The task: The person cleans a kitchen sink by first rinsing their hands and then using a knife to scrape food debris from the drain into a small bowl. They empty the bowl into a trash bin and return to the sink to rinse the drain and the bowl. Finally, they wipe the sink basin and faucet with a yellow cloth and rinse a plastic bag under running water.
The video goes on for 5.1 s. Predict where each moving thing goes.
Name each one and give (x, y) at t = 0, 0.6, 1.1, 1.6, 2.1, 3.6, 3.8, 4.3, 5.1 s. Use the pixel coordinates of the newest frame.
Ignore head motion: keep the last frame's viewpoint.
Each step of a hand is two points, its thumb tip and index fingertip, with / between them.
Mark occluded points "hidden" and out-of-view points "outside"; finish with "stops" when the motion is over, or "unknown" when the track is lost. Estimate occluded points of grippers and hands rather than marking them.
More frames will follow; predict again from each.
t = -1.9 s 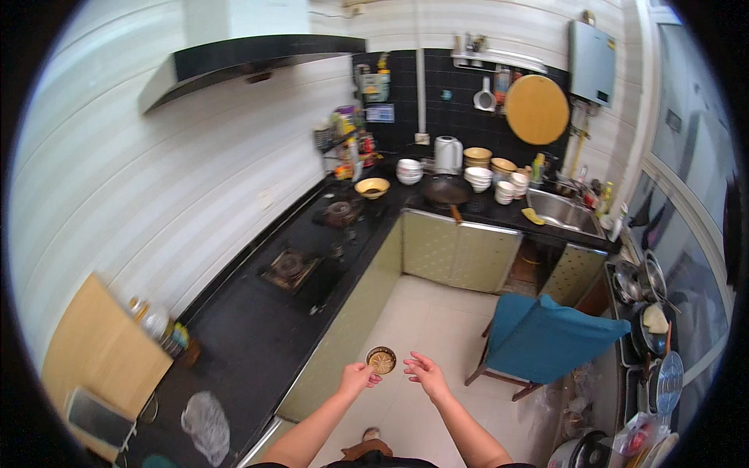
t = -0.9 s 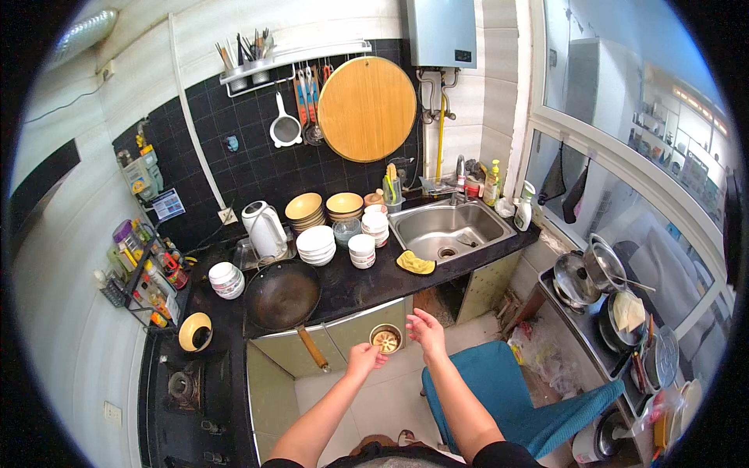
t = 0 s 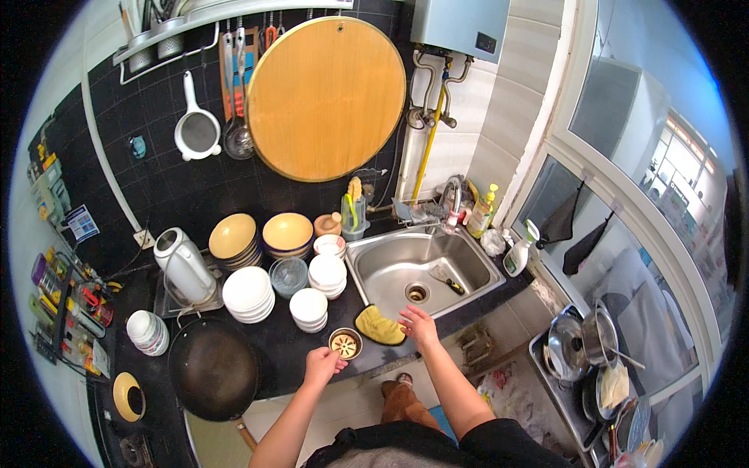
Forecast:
round metal sink strainer: (345, 344) (418, 289) (419, 280) (408, 288) (422, 288) (393, 304) stops
chrome faucet with pink nozzle: (454, 199) (454, 199) (454, 199) (454, 199) (454, 199) (452, 199) (446, 197) (436, 194) (453, 193)
left hand: (337, 351)/(341, 358) (413, 294)/(416, 301) (415, 284)/(417, 289) (410, 291)/(413, 296) (427, 287)/(422, 295) (391, 307)/(395, 311) (388, 306)/(392, 310) stops
right hand: (407, 311)/(407, 306) (454, 238)/(444, 253) (446, 233)/(440, 243) (423, 269)/(414, 272) (443, 278)/(440, 281) (440, 249)/(441, 239) (428, 243)/(430, 232) (412, 235)/(416, 231) (440, 240)/(438, 240)

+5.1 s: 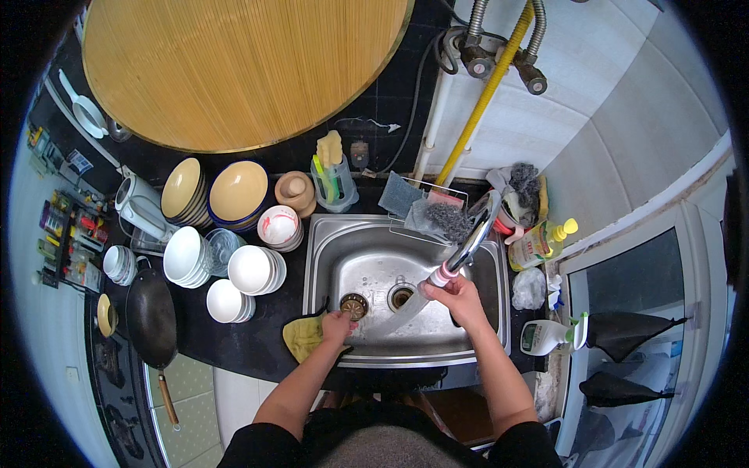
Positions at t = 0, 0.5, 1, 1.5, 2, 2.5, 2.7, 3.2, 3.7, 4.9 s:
round metal sink strainer: (353, 307) (353, 306) (356, 308) (355, 312) (361, 315) (359, 319) (357, 318) (350, 318) (333, 308) (346, 297)
chrome faucet with pink nozzle: (475, 238) (481, 241) (506, 244) stops
left hand: (348, 313)/(349, 315) (348, 311)/(349, 314) (350, 313)/(353, 318) (349, 317)/(351, 323) (354, 320)/(357, 326) (353, 323)/(355, 329) (351, 322)/(354, 328) (345, 324)/(348, 330) (327, 320)/(329, 329) (339, 311)/(340, 318)
right hand: (427, 289)/(428, 282) (433, 294)/(441, 284) (468, 303)/(475, 293) (461, 303)/(467, 286) (459, 291)/(447, 288) (459, 296)/(446, 292) (442, 279)/(425, 276) (429, 288)/(415, 284) (379, 312)/(376, 305) (377, 300)/(398, 287)

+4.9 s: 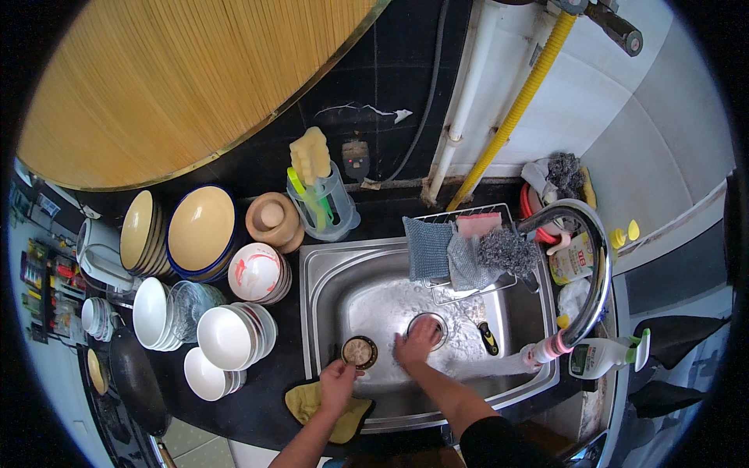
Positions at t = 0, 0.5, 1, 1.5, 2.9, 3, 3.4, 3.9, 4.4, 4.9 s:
round metal sink strainer: (359, 352) (362, 347) (358, 344) (390, 348) (445, 345) stops
chrome faucet with pink nozzle: (602, 275) (602, 275) (602, 275) (602, 275) (568, 277) (570, 274) (534, 261) (517, 253) stops
left hand: (352, 363)/(355, 372) (354, 360)/(355, 370) (350, 358)/(352, 370) (380, 354)/(385, 361) (476, 339)/(483, 340) (478, 339)/(485, 339) (432, 329)/(440, 313) (496, 342)/(481, 322) (504, 343)/(488, 326) (501, 330)/(495, 318)
right hand: (394, 334)/(418, 316) (400, 321)/(427, 309) (398, 322)/(423, 305) (450, 348)/(446, 345) (545, 345)/(548, 316) (540, 346)/(542, 325) (504, 332)/(512, 295) (542, 310)/(547, 276) (537, 300)/(532, 276) (539, 287)/(527, 295)

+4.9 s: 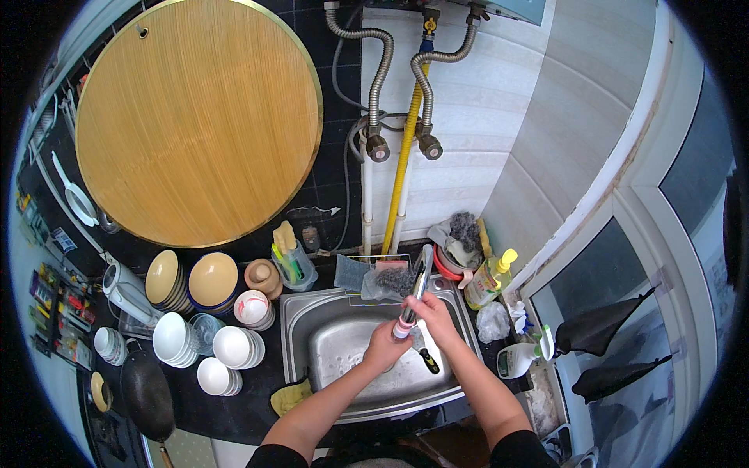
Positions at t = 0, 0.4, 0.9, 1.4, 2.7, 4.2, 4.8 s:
scraper with black and yellow handle: (426, 356) (426, 356) (426, 356) (426, 356) (428, 354) (528, 421) (541, 402)
left hand: (411, 337)/(406, 329) (415, 335)/(410, 329) (414, 334)/(411, 327) (415, 332)/(409, 326) (351, 370)/(334, 349) (343, 376)/(344, 367) (330, 376)/(328, 371)
right hand: (408, 297)/(408, 305) (403, 292)/(401, 307) (424, 316)/(423, 321) (404, 285)/(402, 304) (426, 370)/(429, 362) (519, 430)/(530, 423) (539, 410)/(547, 405)

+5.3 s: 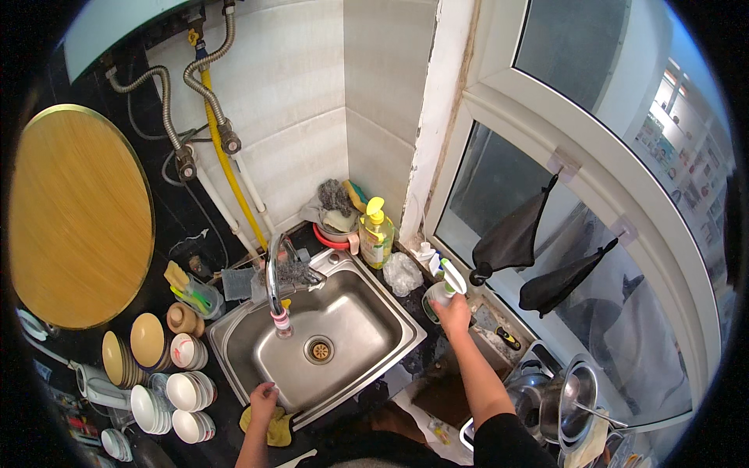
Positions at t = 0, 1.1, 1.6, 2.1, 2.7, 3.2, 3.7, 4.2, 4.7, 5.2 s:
white and green spray bottle: (442, 295) (498, 307) stops
crumpled clear plastic bag: (403, 274) (403, 274) (403, 274) (404, 279) (404, 293) (431, 312) (397, 347) (296, 385) (238, 410) (238, 421)
left hand: (276, 390)/(272, 384) (280, 382)/(277, 375) (276, 392)/(273, 386) (276, 403)/(271, 397) (279, 401)/(276, 395) (272, 413)/(269, 407) (288, 406)/(286, 398) (297, 400)/(285, 383) (255, 418)/(245, 407) (253, 435)/(238, 423)
right hand: (434, 303)/(453, 291) (494, 314)/(509, 301) (462, 323)/(467, 313) (396, 293)/(392, 281) (414, 306)/(404, 299) (434, 325)/(429, 314) (412, 343)/(409, 331) (327, 376)/(317, 362) (285, 409)/(279, 398) (292, 423)/(286, 414)

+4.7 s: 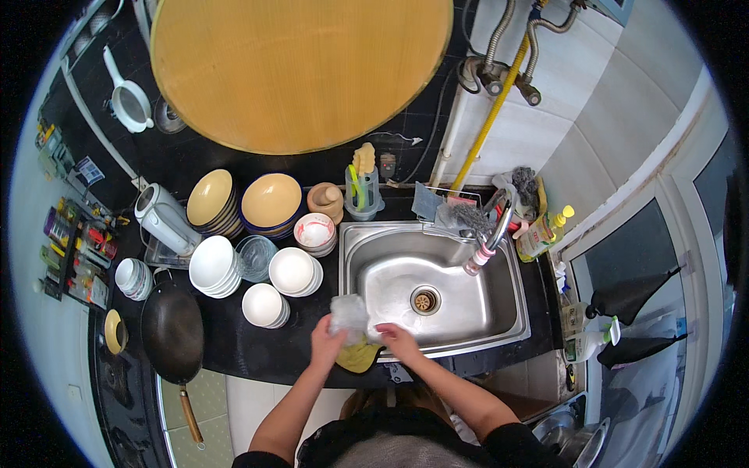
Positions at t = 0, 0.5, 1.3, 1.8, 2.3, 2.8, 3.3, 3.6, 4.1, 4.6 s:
crumpled clear plastic bag: (349, 317) (326, 326) (335, 324) (389, 313) stops
yellow cloth: (357, 355) (353, 346) (532, 272) (531, 300) (532, 297) (536, 269) (522, 259) (533, 308) (521, 252) (534, 339)
yellow dish soap bottle: (541, 235) (541, 235) (541, 235) (541, 235) (540, 236) (509, 293) (492, 286) (493, 293) (484, 298) (493, 295)
left hand: (346, 332)/(340, 317) (320, 346)/(314, 328) (344, 329)/(332, 294) (489, 315)/(507, 300) (557, 231)/(560, 216) (531, 279)/(531, 265) (512, 287)/(514, 271) (511, 290)/(513, 274) (505, 298)/(507, 281) (513, 292)/(515, 277)
right hand: (378, 338)/(377, 324) (366, 353)/(365, 342) (516, 277)/(524, 272) (527, 314)/(530, 313) (524, 312)/(529, 312) (531, 273)/(533, 272) (503, 261)/(507, 251) (517, 310)/(522, 298) (503, 251)/(507, 240) (524, 341)/(527, 330)

